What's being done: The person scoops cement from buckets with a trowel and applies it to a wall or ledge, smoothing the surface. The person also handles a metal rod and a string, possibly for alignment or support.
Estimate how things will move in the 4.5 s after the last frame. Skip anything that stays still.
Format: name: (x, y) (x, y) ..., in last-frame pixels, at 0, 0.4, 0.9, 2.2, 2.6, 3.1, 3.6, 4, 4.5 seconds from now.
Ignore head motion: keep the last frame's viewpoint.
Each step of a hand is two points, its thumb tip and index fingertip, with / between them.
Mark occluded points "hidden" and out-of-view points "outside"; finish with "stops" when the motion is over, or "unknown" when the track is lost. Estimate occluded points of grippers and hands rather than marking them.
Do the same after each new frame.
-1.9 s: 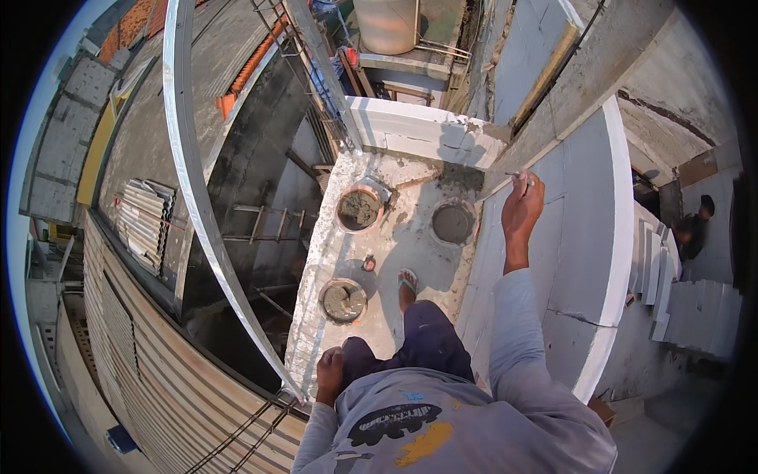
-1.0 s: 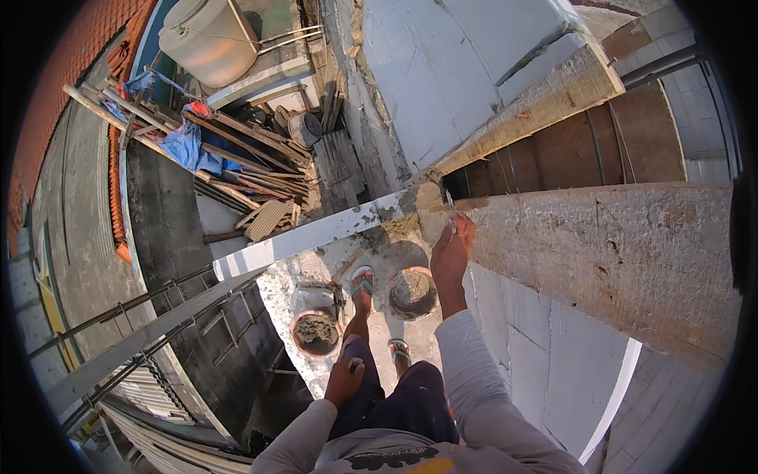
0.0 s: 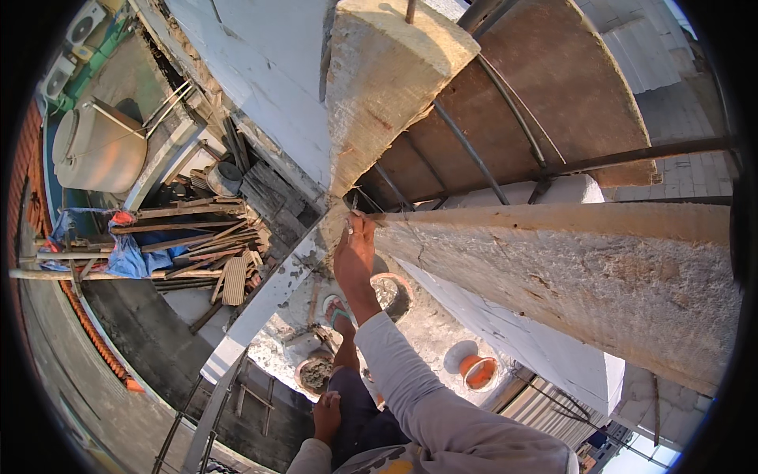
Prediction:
small metal nail: (354, 205) (346, 203) (343, 205) hidden hidden hidden (366, 217) (359, 217) (357, 208)
left hand: (337, 396)/(337, 393) (334, 395)/(334, 392) (331, 394)/(331, 392) (323, 389)/(326, 390) stops
right hand: (346, 230)/(347, 211) (336, 221)/(339, 208) (334, 226)/(336, 211) (331, 237)/(334, 221) (335, 227)/(338, 212) (349, 223)/(353, 215) (357, 224)/(361, 217) (356, 222)/(358, 215) (348, 219)/(352, 207)

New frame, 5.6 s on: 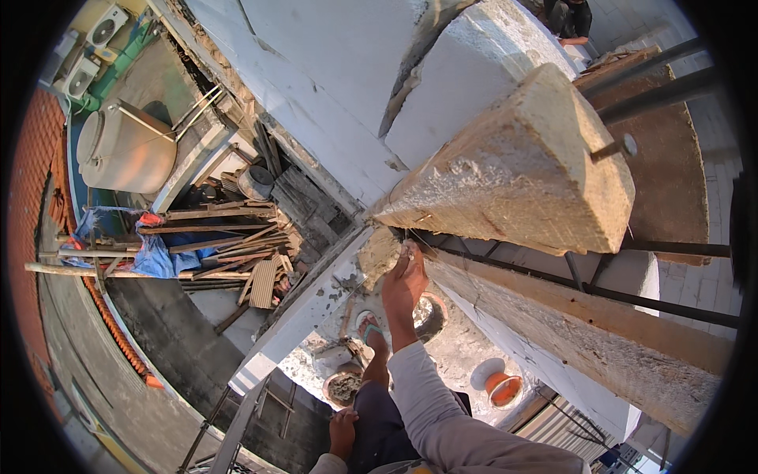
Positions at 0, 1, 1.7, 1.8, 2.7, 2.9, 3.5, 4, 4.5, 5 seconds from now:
small metal nail: (409, 243) (405, 233) (407, 233) (407, 232) (412, 242) (400, 241) (403, 232) (400, 229) (400, 230) (388, 228)
right hand: (405, 249)/(406, 241) (403, 242)/(404, 234) (401, 246)/(404, 240) (400, 245)/(404, 237) (412, 247)/(412, 241) (402, 246)/(405, 241) (401, 246)/(404, 235) (408, 228)/(403, 223) (395, 238)/(401, 229) (390, 240)/(397, 226)

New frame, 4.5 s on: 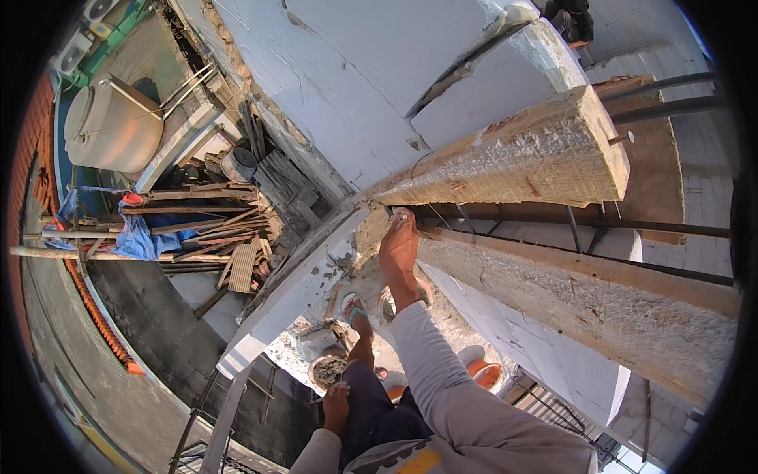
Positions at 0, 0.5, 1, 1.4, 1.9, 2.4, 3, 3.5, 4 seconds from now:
small metal nail: (397, 212) (385, 210) (403, 224) (402, 221) (399, 216) (408, 230) (399, 220) (393, 211) hidden
left hand: (341, 386)/(344, 384) (341, 384)/(344, 384) (339, 385)/(342, 383) (341, 383)/(344, 383) (341, 382)/(344, 382) (343, 384)/(345, 382) (340, 388)/(342, 387) (342, 387)/(345, 385) (355, 393)/(357, 390)
right hand: (392, 219)/(397, 212) (387, 222)/(393, 209) (400, 231)/(399, 228) (398, 229)/(405, 223) (395, 226)/(404, 217) (408, 237)/(411, 227) (396, 222)/(395, 220) (392, 217)/(397, 206) (410, 327)/(407, 314)

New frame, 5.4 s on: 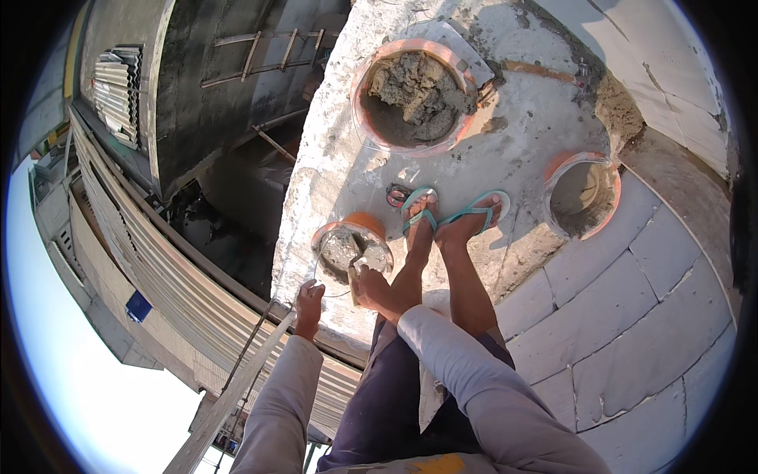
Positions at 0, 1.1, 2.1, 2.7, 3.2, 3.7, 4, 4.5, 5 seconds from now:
cement-coated orange bucket of wet grey mortar: (353, 250) (555, 131) (538, 92) stops
cement trowel: (355, 262) (565, 202) (557, 146) (477, 123) (441, 128) (476, 137) (552, 144) (439, 131) (475, 146)
left hand: (319, 284)/(316, 282) (540, 163)/(546, 170) (499, 91)/(500, 91) (336, 113)/(324, 104) (360, 104)/(361, 105) (353, 109)/(354, 109) (363, 117)/(355, 105) (379, 114)/(374, 109) (344, 117)/(344, 111)
right hand: (356, 281)/(364, 266) (567, 229)/(579, 215) (549, 165)/(558, 145) (496, 190)/(508, 163) (432, 152)/(440, 135) (499, 192)/(502, 176) (544, 172)/(559, 157) (431, 154)/(436, 138) (501, 199)/(503, 181)

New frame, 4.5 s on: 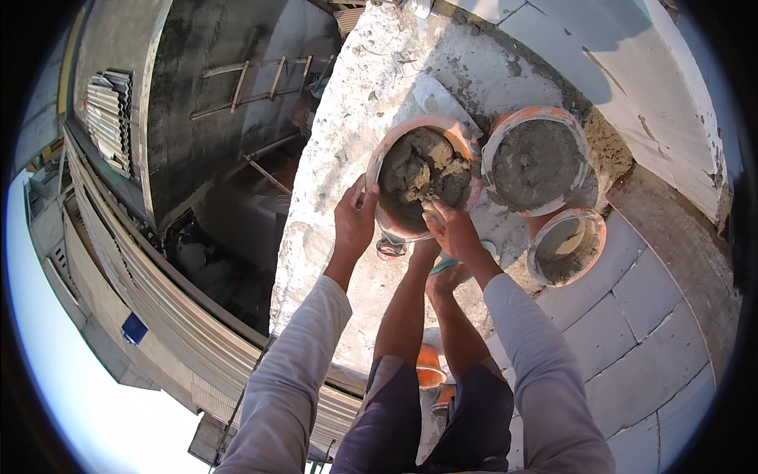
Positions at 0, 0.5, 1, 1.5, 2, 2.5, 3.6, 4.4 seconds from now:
cement trowel: (436, 196) (470, 218) (544, 197) (559, 215) (541, 203) (532, 196) (531, 196) (585, 168)
left hand: (378, 187)/(373, 176) (343, 182)/(343, 173) (488, 216)/(480, 206) (481, 197)/(468, 194) (490, 196)/(488, 197) (488, 198)/(489, 200) (487, 200)/(489, 203) (481, 201)/(486, 203)
right hand: (428, 220)/(433, 202) (491, 273)/(494, 251) (547, 206)/(553, 194) (575, 235)/(575, 227) (554, 198)/(541, 206) (535, 211)/(541, 204) (530, 209)/(535, 203) (578, 201)/(582, 181)

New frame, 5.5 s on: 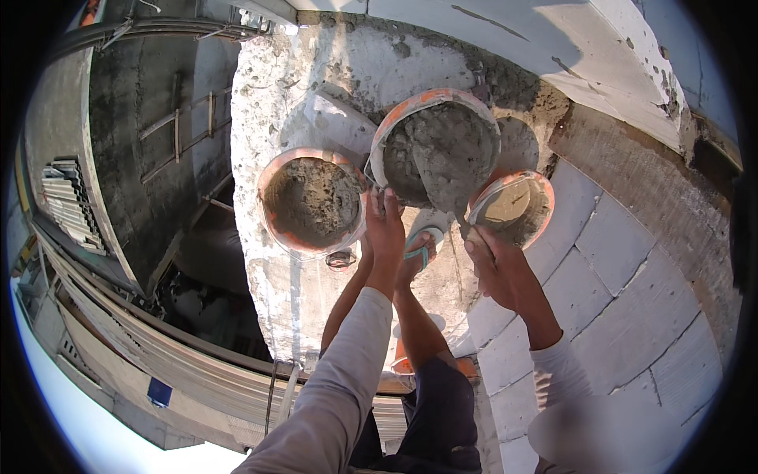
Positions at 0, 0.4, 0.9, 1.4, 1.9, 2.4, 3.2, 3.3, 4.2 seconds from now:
cement trowel: (452, 196) (492, 175) (451, 204) (463, 210) (445, 185) (450, 182) (464, 130) (467, 144) (459, 202)
left hand: (389, 191)/(389, 185) (383, 190)/(390, 187) (382, 190)/(387, 188) (376, 212)/(375, 200) (384, 181)/(379, 172) (401, 229)/(396, 218) (410, 207)/(396, 193) (409, 207)/(395, 193) (393, 208)/(378, 196)
right hand: (470, 236)/(470, 227) (497, 223)/(506, 206) (449, 220)/(454, 204) (462, 233)/(471, 210) (447, 201)/(454, 185) (453, 199)/(460, 189) (471, 166)/(470, 147) (473, 174)/(471, 156) (454, 210)/(458, 199)

